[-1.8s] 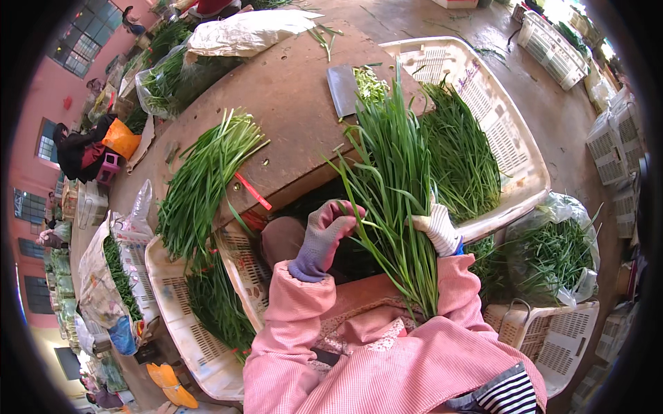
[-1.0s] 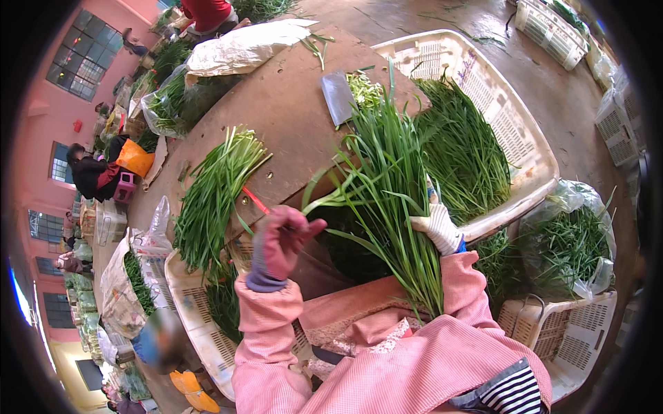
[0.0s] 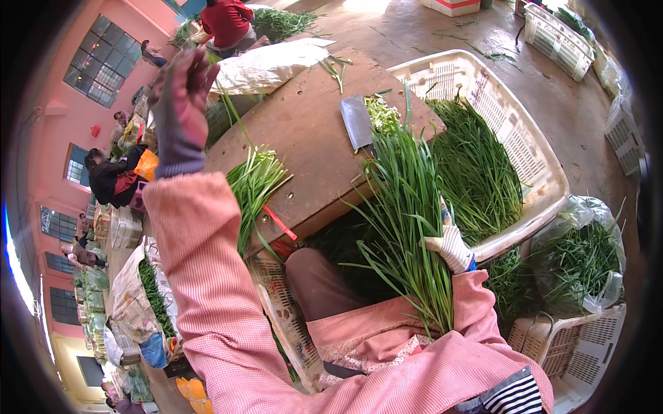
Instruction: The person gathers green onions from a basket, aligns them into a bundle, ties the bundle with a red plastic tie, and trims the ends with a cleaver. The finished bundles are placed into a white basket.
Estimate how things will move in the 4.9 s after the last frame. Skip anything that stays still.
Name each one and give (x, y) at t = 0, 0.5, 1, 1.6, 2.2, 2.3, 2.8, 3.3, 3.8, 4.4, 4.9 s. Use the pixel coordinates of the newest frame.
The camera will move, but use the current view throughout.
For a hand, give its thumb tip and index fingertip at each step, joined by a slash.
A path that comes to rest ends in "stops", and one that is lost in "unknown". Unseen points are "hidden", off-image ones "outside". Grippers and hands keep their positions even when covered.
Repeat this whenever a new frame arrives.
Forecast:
large bunch of green onions: (412, 215) (414, 215) (414, 221) (415, 175) (280, 94) (275, 100) (225, 136) (279, 338) (297, 338) (287, 331) (286, 318)
single green onion stalk: (232, 109) (344, 135) stops
left hand: (180, 62)/(193, 56) (329, 234)/(321, 217) (410, 258)/(415, 244) (444, 222)/(441, 205) (304, 108)/(288, 83) (298, 106)/(286, 91) (246, 129)/(248, 122) (231, 354)/(235, 345) (250, 371)/(244, 363) (239, 357)/(234, 350) (242, 344)/(237, 335)
right hand: (423, 244)/(433, 202) (423, 244)/(433, 200) (422, 246)/(417, 232) (415, 264)/(418, 229) (302, 122)/(293, 103) (290, 123)/(281, 106) (319, 173)/(324, 123) (350, 306)/(340, 278) (387, 208)/(386, 210) (370, 231)/(371, 229) (327, 282)/(329, 263)

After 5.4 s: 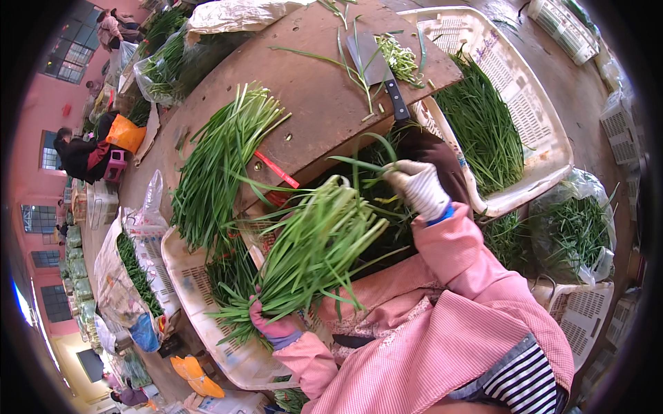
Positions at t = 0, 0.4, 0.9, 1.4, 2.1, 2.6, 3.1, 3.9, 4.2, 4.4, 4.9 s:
loose green onion leaf: hidden hidden hidden (341, 164) (333, 129) stops
right hand: (387, 179)/(384, 179) (360, 214)/(355, 177) (395, 159)/(394, 159) (346, 195)/(344, 195) (332, 203)/(325, 199) (342, 222)/(348, 208) (402, 157)/(400, 161) (356, 206)/(355, 207) (374, 208)/(373, 196) (345, 224)/(337, 219) (393, 168)/(391, 159)

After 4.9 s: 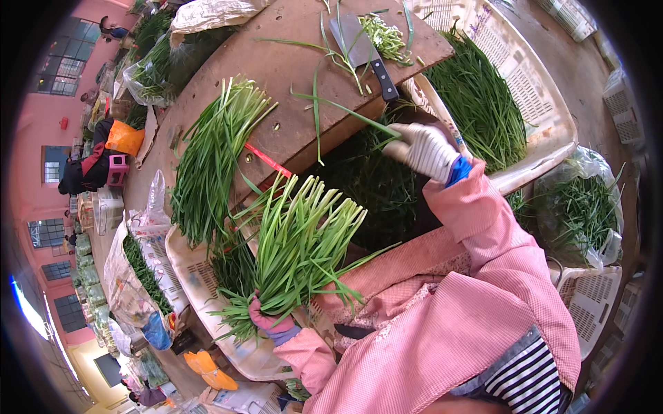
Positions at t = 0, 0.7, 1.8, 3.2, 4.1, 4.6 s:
left hand: (254, 303)/(251, 292) (259, 301)/(259, 289) (266, 297)/(266, 284) (262, 295)/(260, 285) (258, 294)/(256, 283) (266, 315)/(258, 302)
right hand: (385, 150)/(384, 141) (370, 171)/(371, 171) (387, 162)/(390, 159) (425, 128)/(420, 114) (324, 209)/(325, 195) (344, 215)/(342, 216)

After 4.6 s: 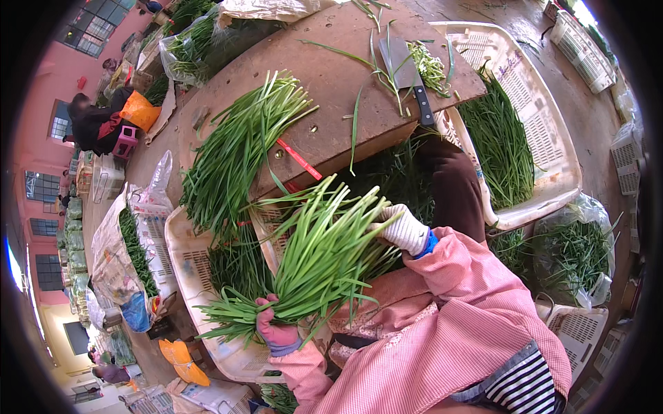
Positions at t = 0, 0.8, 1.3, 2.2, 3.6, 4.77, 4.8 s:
large bunch of green onions: (316, 264) (313, 285) (316, 285) (315, 289) (304, 289) (336, 245) (335, 244)
left hand: (267, 314)/(260, 300) (262, 313)/(260, 306) (263, 306)/(260, 298) (261, 304)/(258, 298) (249, 298)/(247, 287) (282, 249)/(290, 233) (280, 248)/(288, 232)
right hand: (365, 226)/(362, 227) (351, 245)/(354, 245) (367, 239)/(360, 231) (341, 236)/(334, 228) (365, 247)/(358, 238) (461, 166)/(459, 162) (466, 171)/(465, 166)

